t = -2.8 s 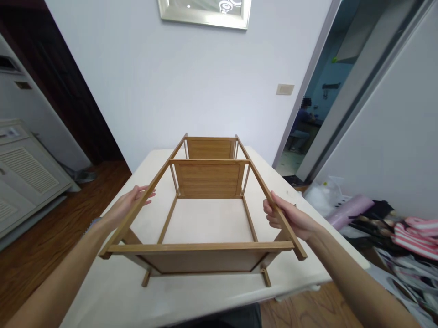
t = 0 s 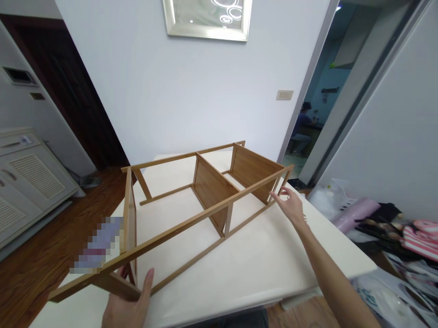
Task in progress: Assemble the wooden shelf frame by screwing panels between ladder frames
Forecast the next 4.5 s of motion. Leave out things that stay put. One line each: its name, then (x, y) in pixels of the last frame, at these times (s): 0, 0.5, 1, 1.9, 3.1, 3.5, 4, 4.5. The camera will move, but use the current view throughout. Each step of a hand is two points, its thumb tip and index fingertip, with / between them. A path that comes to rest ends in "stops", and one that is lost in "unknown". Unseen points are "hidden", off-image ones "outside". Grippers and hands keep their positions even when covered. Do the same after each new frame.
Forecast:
left hand: (147, 270)/(126, 264) (141, 258)/(132, 251) (137, 249)/(131, 245) (135, 245)/(131, 252) (157, 268)/(149, 258) (221, 222)/(222, 206) (215, 213)/(213, 205) (211, 217)/(215, 202)
right hand: (272, 188)/(280, 188) (267, 186)/(271, 184) (275, 195)/(279, 197) (281, 204)/(284, 215) (289, 228)/(291, 228) (261, 220)/(254, 218) (239, 206)/(238, 215) (232, 239)/(233, 239)

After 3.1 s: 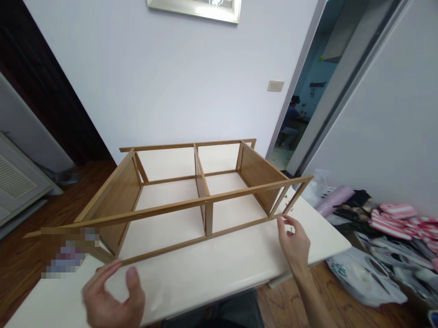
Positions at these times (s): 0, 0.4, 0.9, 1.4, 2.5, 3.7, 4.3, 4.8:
wooden shelf frame: (203, 187) (203, 187) (201, 184) (199, 185) (194, 184) (192, 183) (195, 182) (197, 185)
left hand: (145, 263)/(135, 254) (211, 213)/(212, 197) (205, 205)/(204, 196) (201, 209)/(205, 194) (204, 208)/(200, 199) (204, 207)/(196, 204) (204, 206)/(199, 203) (207, 202)/(198, 198)
right hand: (278, 216)/(280, 216) (251, 209)/(245, 208) (230, 197)/(229, 206) (223, 230)/(224, 230) (202, 237)/(206, 238) (213, 239)/(212, 247) (210, 240)/(210, 246) (210, 240)/(209, 247)

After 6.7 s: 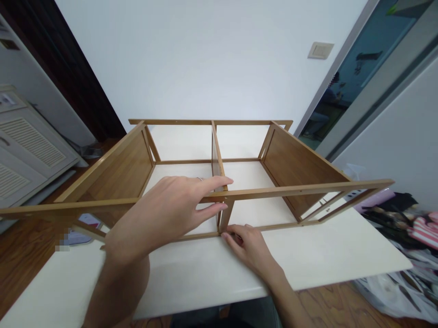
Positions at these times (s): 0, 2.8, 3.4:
left hand: (218, 202)/(228, 183) (303, 264)/(311, 261) (342, 246)/(343, 247)
right hand: (224, 234)/(224, 237) (325, 211)/(329, 211) (323, 213)/(327, 212)

